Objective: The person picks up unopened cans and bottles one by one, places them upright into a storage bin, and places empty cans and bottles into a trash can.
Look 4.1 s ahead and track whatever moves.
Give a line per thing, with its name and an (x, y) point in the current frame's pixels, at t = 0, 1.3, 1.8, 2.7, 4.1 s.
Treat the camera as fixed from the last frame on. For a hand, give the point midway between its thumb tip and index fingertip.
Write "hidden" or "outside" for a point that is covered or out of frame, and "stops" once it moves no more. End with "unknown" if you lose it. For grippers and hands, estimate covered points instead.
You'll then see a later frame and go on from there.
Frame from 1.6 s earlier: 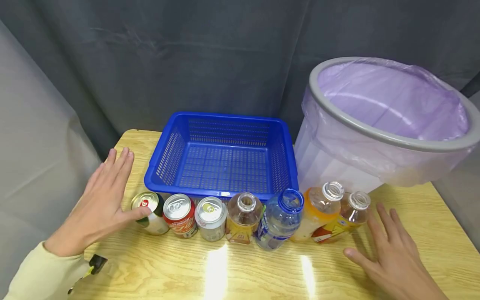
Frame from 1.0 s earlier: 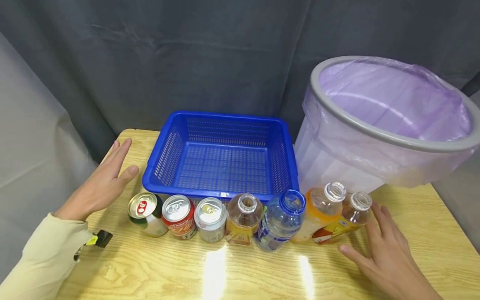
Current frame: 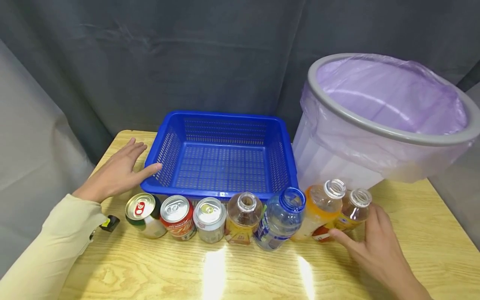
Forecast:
plastic tea bottle with yellow and red label: (344, 217) (349, 218) (362, 207) (389, 190) hidden
left hand: (162, 156) (165, 168) stops
right hand: (345, 211) (342, 210) (358, 203) (377, 179) unknown

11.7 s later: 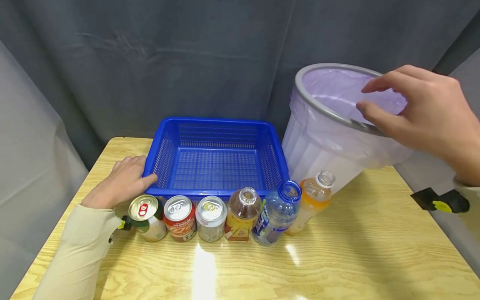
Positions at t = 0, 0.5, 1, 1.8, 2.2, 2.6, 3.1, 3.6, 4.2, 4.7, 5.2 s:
right hand: (367, 103) (354, 121) (334, 148) (315, 172) (312, 179) (309, 183) (309, 186) (309, 184) (305, 193) (304, 195) (301, 200)

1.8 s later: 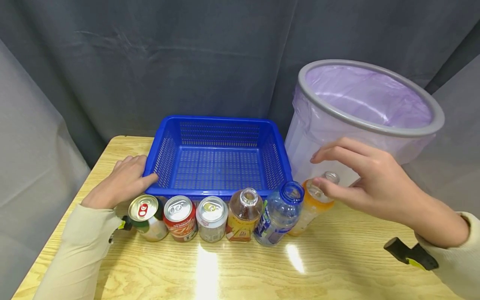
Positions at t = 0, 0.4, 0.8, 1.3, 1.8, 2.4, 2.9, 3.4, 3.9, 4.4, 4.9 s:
right hand: (319, 172) (315, 179) (312, 183) (312, 186) (312, 184) (308, 192) (307, 195) (304, 200) (304, 201) stops

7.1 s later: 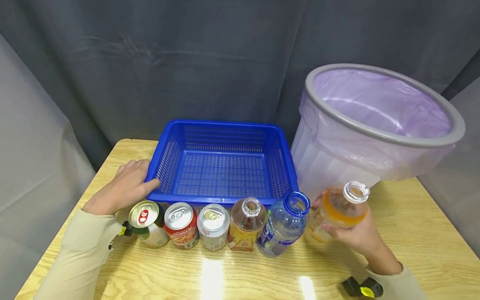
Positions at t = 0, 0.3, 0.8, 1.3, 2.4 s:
clear plastic bottle with orange label: (338, 212) (342, 211) (342, 211) (343, 211) (362, 194)
right hand: (326, 210) (329, 210) (329, 209) (330, 209) (345, 195)

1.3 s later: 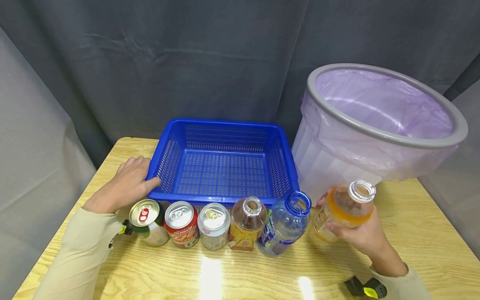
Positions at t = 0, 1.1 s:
clear plastic bottle with orange label: (343, 211) (363, 194)
right hand: (330, 209) (346, 195)

